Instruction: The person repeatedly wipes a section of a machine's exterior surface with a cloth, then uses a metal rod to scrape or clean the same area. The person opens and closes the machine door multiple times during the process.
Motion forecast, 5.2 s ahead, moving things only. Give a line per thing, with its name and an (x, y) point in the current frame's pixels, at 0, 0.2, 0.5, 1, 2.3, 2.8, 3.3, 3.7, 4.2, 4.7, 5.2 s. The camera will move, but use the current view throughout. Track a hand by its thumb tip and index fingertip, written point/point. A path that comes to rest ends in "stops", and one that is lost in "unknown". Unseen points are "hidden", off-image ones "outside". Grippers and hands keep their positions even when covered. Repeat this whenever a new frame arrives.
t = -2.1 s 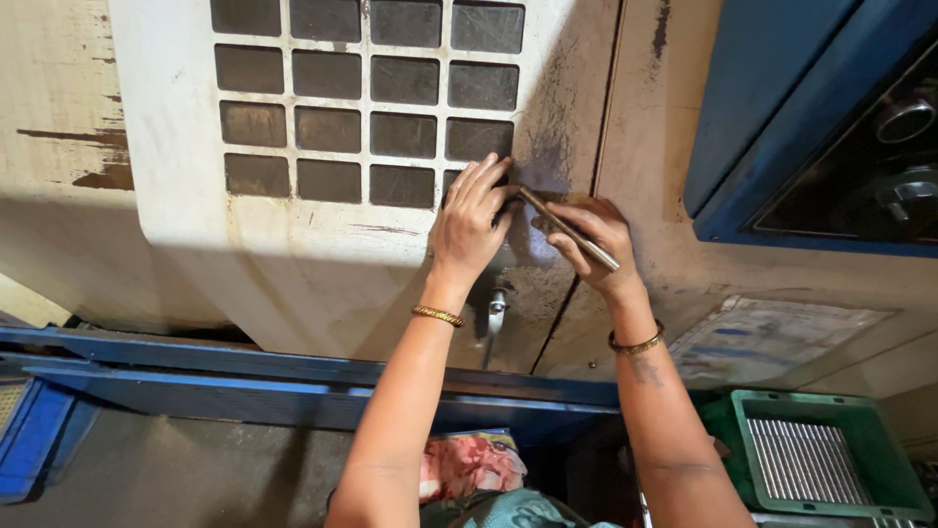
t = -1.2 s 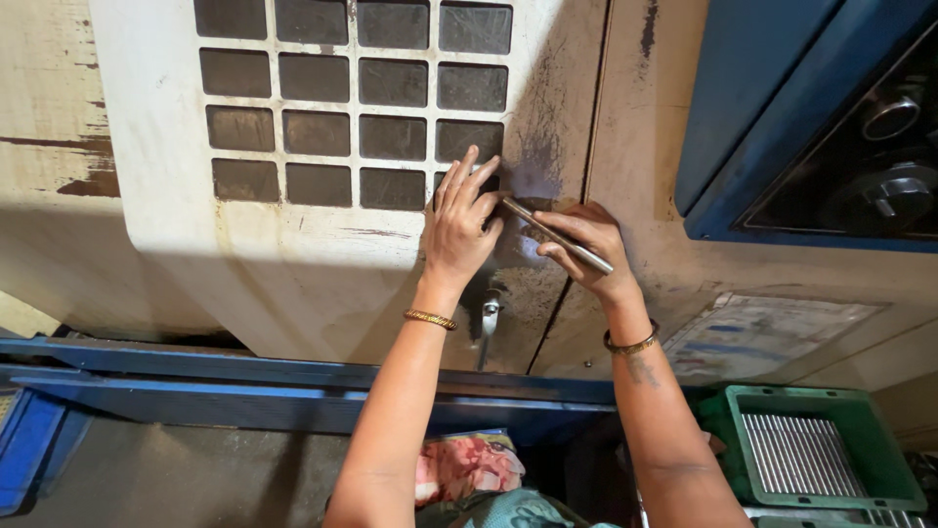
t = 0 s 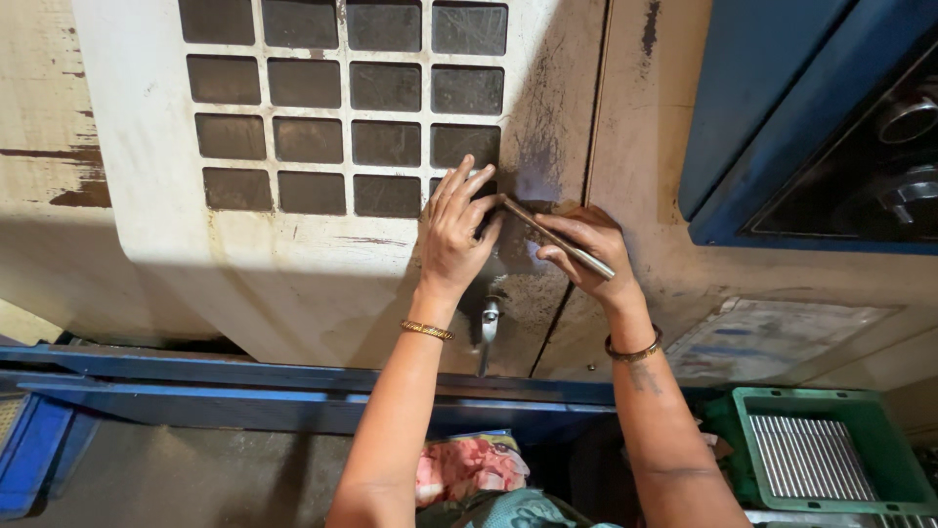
steel rod: (557, 236) (556, 237) (559, 233) (560, 229) (560, 228) (559, 230) (560, 230) (561, 230) (561, 231) (581, 221) (561, 235)
left hand: (499, 216)/(497, 202) (499, 216)/(497, 203) (496, 209)/(496, 197) (505, 202)/(492, 157) (534, 213)/(483, 141) (532, 217)/(499, 147) (533, 217)/(500, 146) (531, 215)/(497, 144) (532, 216)/(495, 147) (523, 210)/(490, 145) (507, 227)/(509, 203)
right hand: (533, 257)/(542, 216) (532, 257)/(541, 217) (534, 252)/(545, 212) (532, 248)/(547, 207) (533, 248)/(545, 209) (533, 248)/(547, 209) (533, 248)/(547, 208) (533, 249)/(547, 209) (534, 249)/(548, 209) (558, 233)/(570, 204) (537, 250)/(541, 219)

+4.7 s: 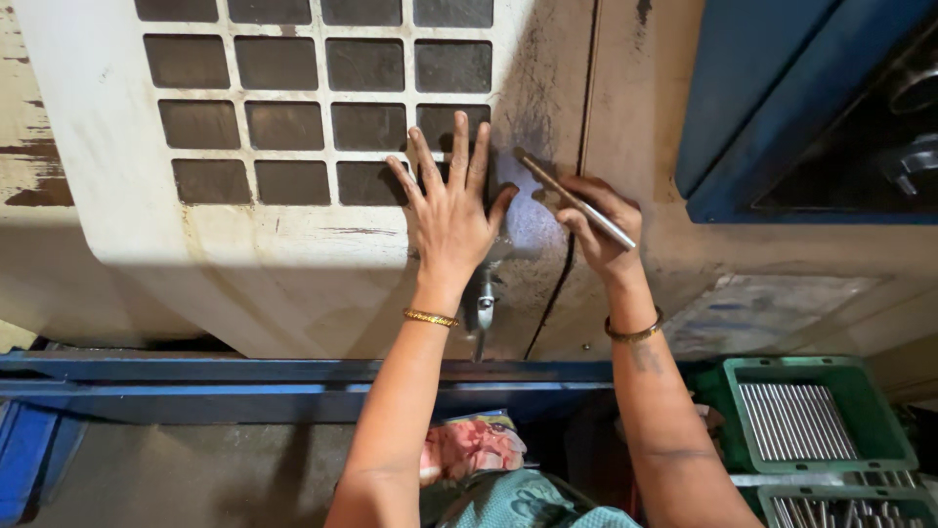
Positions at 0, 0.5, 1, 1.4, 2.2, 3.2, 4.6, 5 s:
white sliding machine door with grid window: (333, 164) (333, 164) (333, 164) (334, 165) (207, 164) (21, 174) stops
steel rod: (577, 201) (561, 219) (597, 196) (613, 181) (612, 181) (507, 194) (391, 172) (373, 170)
shiny machined steel rod: hidden hidden hidden hidden hidden (344, 169) (384, 195) (377, 194)
left hand: (517, 191)/(481, 123) (501, 210)/(502, 184) (483, 210)/(495, 195) (503, 298)/(508, 237) (390, 294)/(398, 238) (305, 166)/(263, 106) (281, 183)/(239, 127) (281, 180)/(240, 126)
right hand: (555, 213)/(566, 183) (533, 233)/(536, 200) (573, 188)/(580, 162) (591, 166)/(599, 139) (596, 164)/(603, 145) (513, 135)/(487, 132) (430, 137)/(398, 154) (383, 142)/(385, 159)

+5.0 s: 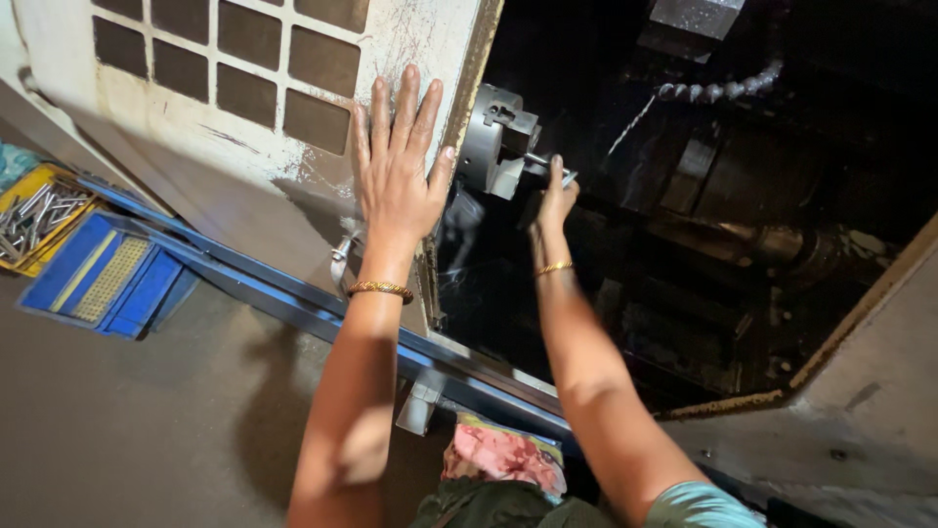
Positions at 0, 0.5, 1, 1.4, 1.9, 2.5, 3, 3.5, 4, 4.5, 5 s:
white sliding machine door with grid window: (213, 67) (213, 67) (213, 67) (213, 67) (213, 67) (213, 67) (213, 67) (313, 110) (351, 125) (526, 183) (535, 205)
shiny machined steel rod: (532, 188) (524, 184) (521, 182) (520, 178) (523, 211) (644, 344) outside outside (714, 435) (764, 498) hidden
left hand: (451, 151)/(436, 80) (451, 152)/(435, 82) (445, 154)/(429, 85) (443, 152)/(429, 83) (457, 140)/(441, 63) (401, 241)/(359, 187) (372, 256)/(344, 234) (403, 272)/(369, 257) (490, 323)/(458, 303) (606, 382)/(600, 372) (579, 445)/(579, 387)
right hand: (562, 134)/(553, 150) (494, 167)/(570, 142) (494, 168)/(567, 142) (494, 163)/(569, 136) (489, 204)/(542, 167) (638, 336)/(637, 321) outside outside (697, 446)/(701, 410) (739, 508)/(752, 455) outside

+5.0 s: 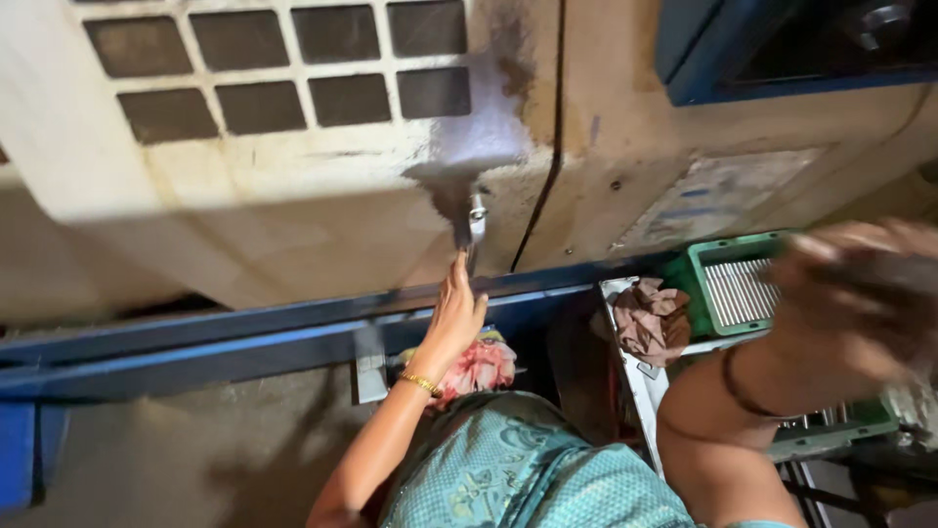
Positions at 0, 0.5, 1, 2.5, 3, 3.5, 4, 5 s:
shiny machined steel rod: (865, 271) (436, 300) (421, 346) (442, 362) (513, 310) (632, 361) (632, 370) (657, 321)
small metal gauge: (646, 370) (646, 370) (646, 370) (646, 370) (646, 370) (644, 370) (641, 370) (624, 316)
left hand: (484, 295)/(459, 251) (427, 368)/(426, 351) (437, 362)/(420, 336) (432, 361)/(441, 358) (491, 348)/(486, 310) (606, 371)/(612, 354) (641, 372)/(644, 359) (622, 285)/(627, 309)
right hand: (809, 255)/(878, 225) (421, 302)/(424, 308) (423, 350)/(409, 339) (437, 360)/(430, 352) (509, 324)/(510, 307) (619, 362)/(635, 358) (634, 370)/(640, 364) (669, 332)/(662, 320)

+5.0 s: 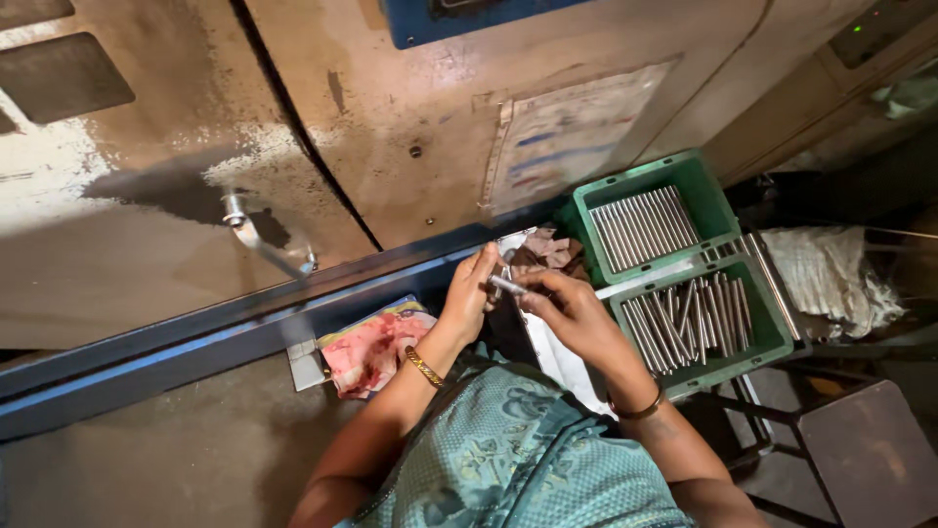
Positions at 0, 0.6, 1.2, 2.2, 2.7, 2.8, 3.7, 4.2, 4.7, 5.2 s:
shiny machined steel rod: (513, 287) (511, 295) (522, 283) (548, 291) (604, 266) (603, 263) (645, 212) (636, 210) (640, 219) hidden
pinkish-brown cloth rag: (548, 254) (548, 254) (548, 254) (548, 254) (548, 254) (548, 254) (548, 254) (548, 254) (555, 279) (558, 271)
small metal gauge: (501, 277) (505, 288) (509, 274) (531, 280) (550, 333) (554, 335) hidden hidden hidden hidden
left hand: (488, 246)/(498, 271) (506, 250)/(512, 274) (504, 241)/(522, 260) (543, 248)/(547, 264) (559, 322)/(572, 322) (557, 330)/(570, 331) (609, 298)/(614, 256) (605, 293)/(618, 255) (560, 267)/(583, 238) (564, 254)/(566, 238)
right hand: (525, 298)/(520, 285) (524, 301)/(524, 300) (529, 295)/(528, 275) (555, 302)/(553, 296) (611, 278)/(605, 265) (609, 282)/(603, 267) (638, 205)/(644, 195) (623, 206)/(622, 175) (626, 208)/(636, 174) (603, 264)/(600, 242)

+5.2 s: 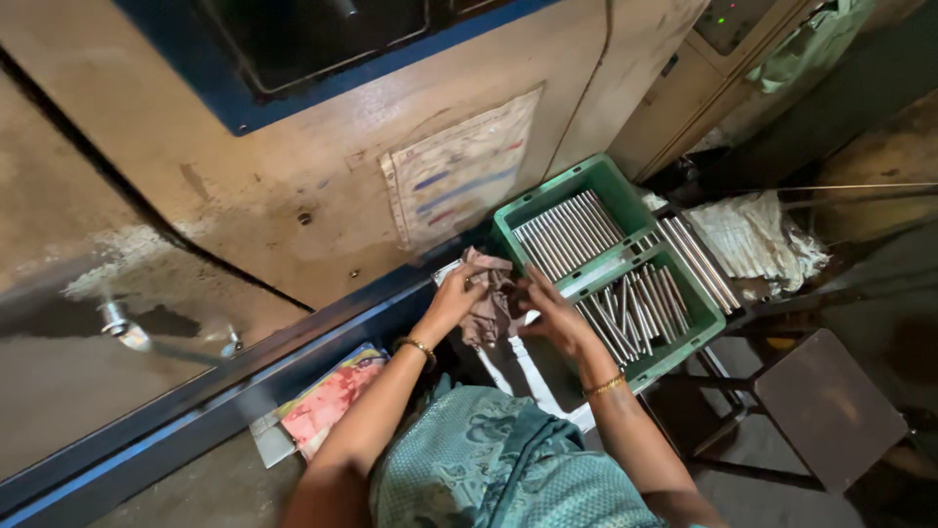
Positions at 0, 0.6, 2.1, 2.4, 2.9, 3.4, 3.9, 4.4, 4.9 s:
steel rod: hidden hidden hidden hidden (625, 315) (647, 319) (358, 300) (264, 500) (176, 488)
pinkish-brown cloth rag: (490, 298) (486, 302) (541, 280) (559, 305) (553, 303) (514, 291) (415, 347) (22, 516) outside
left hand: (491, 280)/(491, 264) (479, 287)/(475, 266) (546, 289)/(541, 266) (564, 300)/(562, 289) (544, 282)/(516, 249) (470, 257)/(502, 264) (393, 311)/(401, 301) outside/(21, 488) (205, 513)/(228, 497)
right hand: (528, 284)/(525, 261) (489, 266)/(462, 260) (574, 280)/(590, 220) (557, 290)/(557, 248) (617, 340)/(625, 336) (646, 307)/(644, 326) (394, 379)/(389, 327) (315, 513)/(338, 516) (253, 516)/(228, 501)

